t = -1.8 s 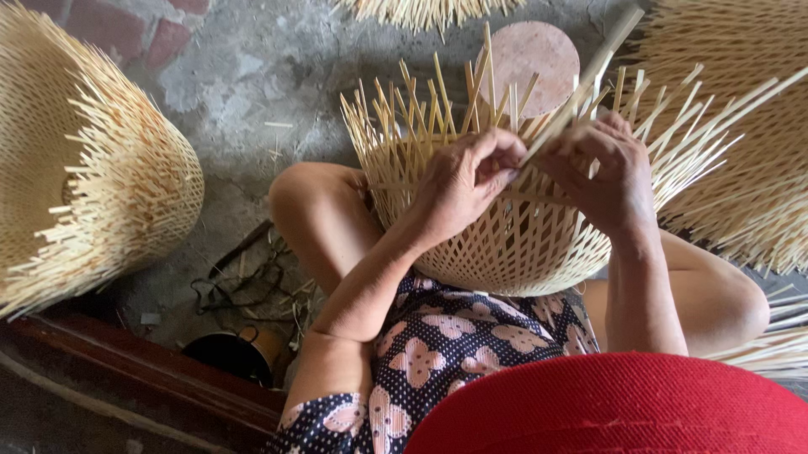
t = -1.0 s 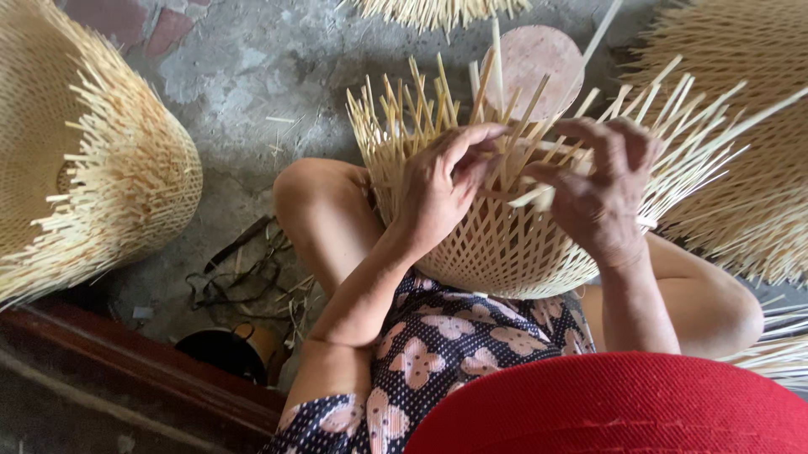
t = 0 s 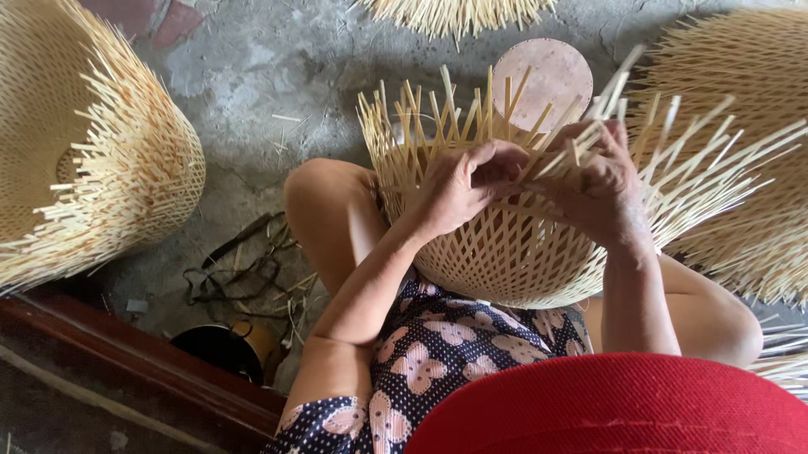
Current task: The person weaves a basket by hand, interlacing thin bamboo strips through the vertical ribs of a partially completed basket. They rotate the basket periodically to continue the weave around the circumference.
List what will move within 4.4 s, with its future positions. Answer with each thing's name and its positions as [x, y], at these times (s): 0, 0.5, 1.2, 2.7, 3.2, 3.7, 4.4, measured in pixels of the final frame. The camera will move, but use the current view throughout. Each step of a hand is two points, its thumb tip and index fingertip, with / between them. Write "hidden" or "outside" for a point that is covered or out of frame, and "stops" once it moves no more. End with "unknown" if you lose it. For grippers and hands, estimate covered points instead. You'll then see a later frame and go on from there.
partially woven bamboo basket: [518, 214] [515, 216] [515, 221] [516, 226] [518, 229] [534, 227] [529, 228]
left hand: [517, 184]/[526, 157] [493, 161]/[503, 134] [507, 173]/[521, 132] [549, 179]/[555, 128] [544, 186]/[560, 170] [550, 185]/[578, 164] [563, 184]/[583, 166]
right hand: [532, 184]/[554, 187] [523, 188]/[540, 166] [545, 187]/[552, 176] [564, 186]/[585, 175] [600, 187]/[608, 168] [609, 165]/[619, 153] [579, 198]/[590, 196]

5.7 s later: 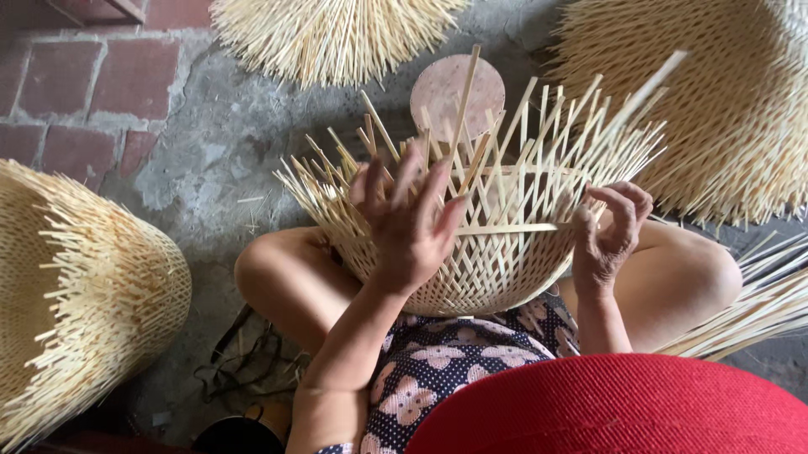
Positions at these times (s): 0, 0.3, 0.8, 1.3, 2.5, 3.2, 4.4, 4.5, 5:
partially woven bamboo basket: [460, 230] [463, 224] [474, 228] [504, 271] [476, 227] [462, 229] [450, 241] stops
left hand: [463, 192]/[439, 163] [463, 229]/[442, 212] [383, 223]/[342, 184] [420, 247]/[395, 222] [320, 193]/[358, 183] [313, 196]/[318, 180] [452, 224]/[432, 198] [451, 226]/[433, 199] [458, 230]/[435, 206]
right hand: [575, 208]/[588, 199] [563, 216]/[574, 208] [608, 205]/[636, 150] [567, 186]/[575, 132] [631, 182]/[623, 151] [610, 170]/[583, 152] [658, 187]/[665, 179] [634, 185]/[637, 184] [484, 205]/[484, 186]

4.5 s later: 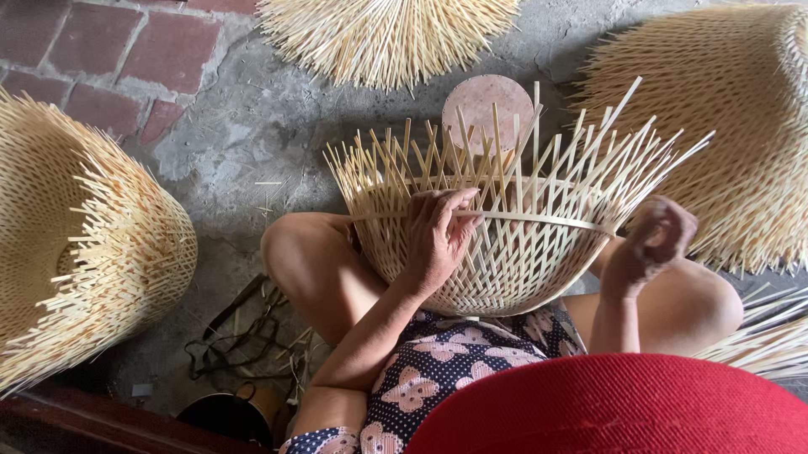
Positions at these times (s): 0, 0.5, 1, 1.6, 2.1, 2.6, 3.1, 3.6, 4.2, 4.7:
left hand: [481, 220]/[471, 191] [487, 224]/[472, 197] [490, 207]/[476, 176] [477, 199]/[465, 173] [445, 218]/[434, 192] [464, 210]/[458, 201] [461, 199]/[455, 176] [406, 208]/[379, 189] [433, 197]/[402, 162] [437, 197]/[404, 161]
right hand: [652, 209]/[655, 209] [520, 202]/[524, 183] [503, 192]/[510, 184] [490, 189]/[497, 176] [470, 202]/[481, 178] [480, 202]/[498, 182] [473, 203]/[487, 170] [625, 223]/[653, 197] [624, 182]/[632, 164] [632, 231]/[645, 224]

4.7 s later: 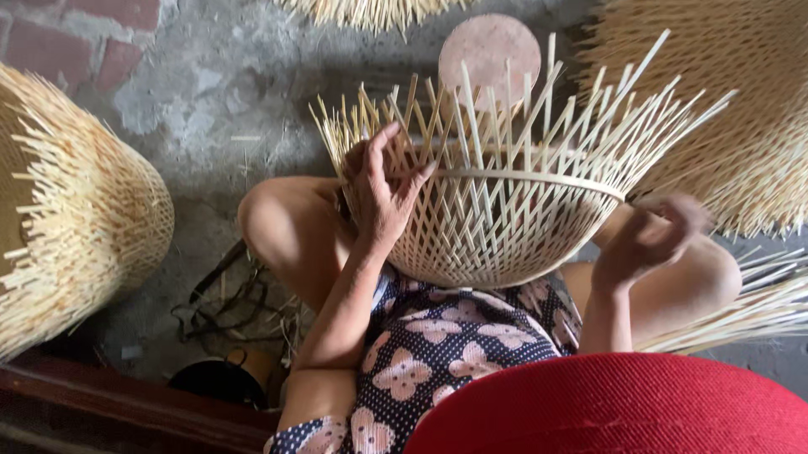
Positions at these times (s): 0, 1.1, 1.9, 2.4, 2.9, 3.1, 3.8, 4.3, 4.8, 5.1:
partially woven bamboo basket: [486, 199] [483, 194] [490, 191] [491, 194] [499, 194] [501, 191] [492, 190] [493, 200] [475, 203] [476, 203]
right hand: [645, 198]/[661, 190] [528, 220]/[534, 218] [615, 177]/[626, 169] [616, 172]/[640, 153] [615, 169]/[620, 165] [601, 143]/[612, 136] [608, 144]/[610, 142] [666, 154]/[673, 146] [613, 171]/[657, 135] [620, 161]/[657, 132]

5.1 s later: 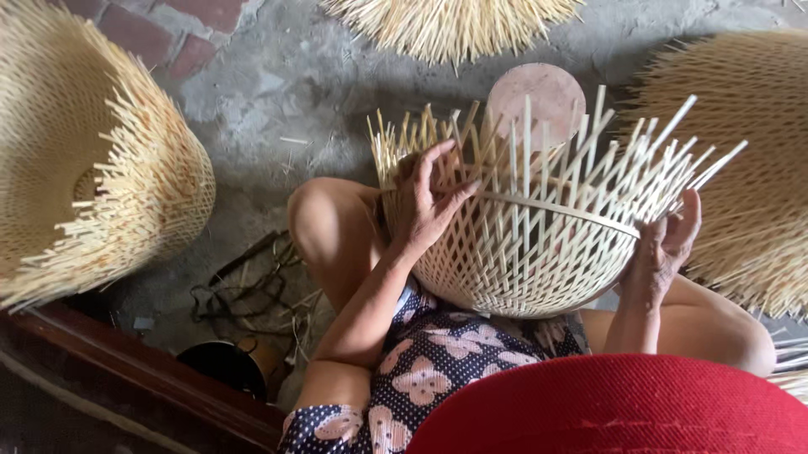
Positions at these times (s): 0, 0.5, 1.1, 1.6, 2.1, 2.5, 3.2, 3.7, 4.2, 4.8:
left hand: [479, 184]/[451, 140] [491, 195]/[461, 150] [495, 192]/[464, 143] [494, 184]/[466, 140] [414, 105]/[334, 45] [482, 201]/[482, 178] [515, 202]/[512, 189] [525, 165]/[531, 142] [528, 178]/[539, 155] [547, 166]/[543, 164]
right hand: [658, 213]/[693, 194] [656, 216]/[679, 197] [676, 228]/[700, 195] [662, 212]/[684, 195] [663, 211]/[685, 193] [693, 233]/[704, 214] [534, 179]/[555, 143] [540, 181]/[557, 169] [564, 183]/[572, 176] [590, 178]/[598, 172]

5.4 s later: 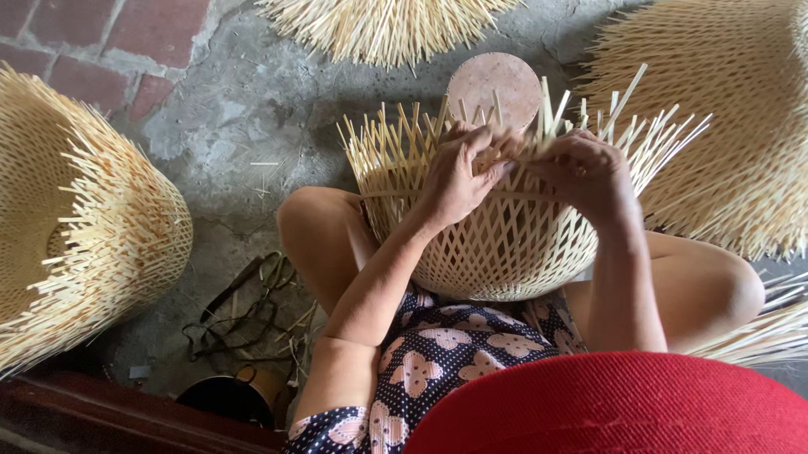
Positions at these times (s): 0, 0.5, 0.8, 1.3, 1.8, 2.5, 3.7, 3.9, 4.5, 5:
partially woven bamboo basket: [486, 212] [484, 214] [487, 215] [486, 215] [485, 216] [484, 217] [503, 208] stops
left hand: [510, 166]/[507, 141] [508, 159]/[520, 132] [523, 172]/[524, 153] [519, 167]/[519, 137] [536, 178]/[550, 156] [539, 169]/[559, 122] [401, 178]/[384, 156] [378, 183]/[363, 170] [390, 182]/[378, 172] [393, 179]/[381, 169]
right hand: [533, 171]/[540, 167] [548, 178]/[552, 168] [535, 177]/[540, 171] [573, 179]/[579, 177] [552, 196]/[558, 186] [545, 201]/[555, 188] outside [691, 325]/[723, 337] [698, 347]/[719, 368] [680, 334]/[678, 343]

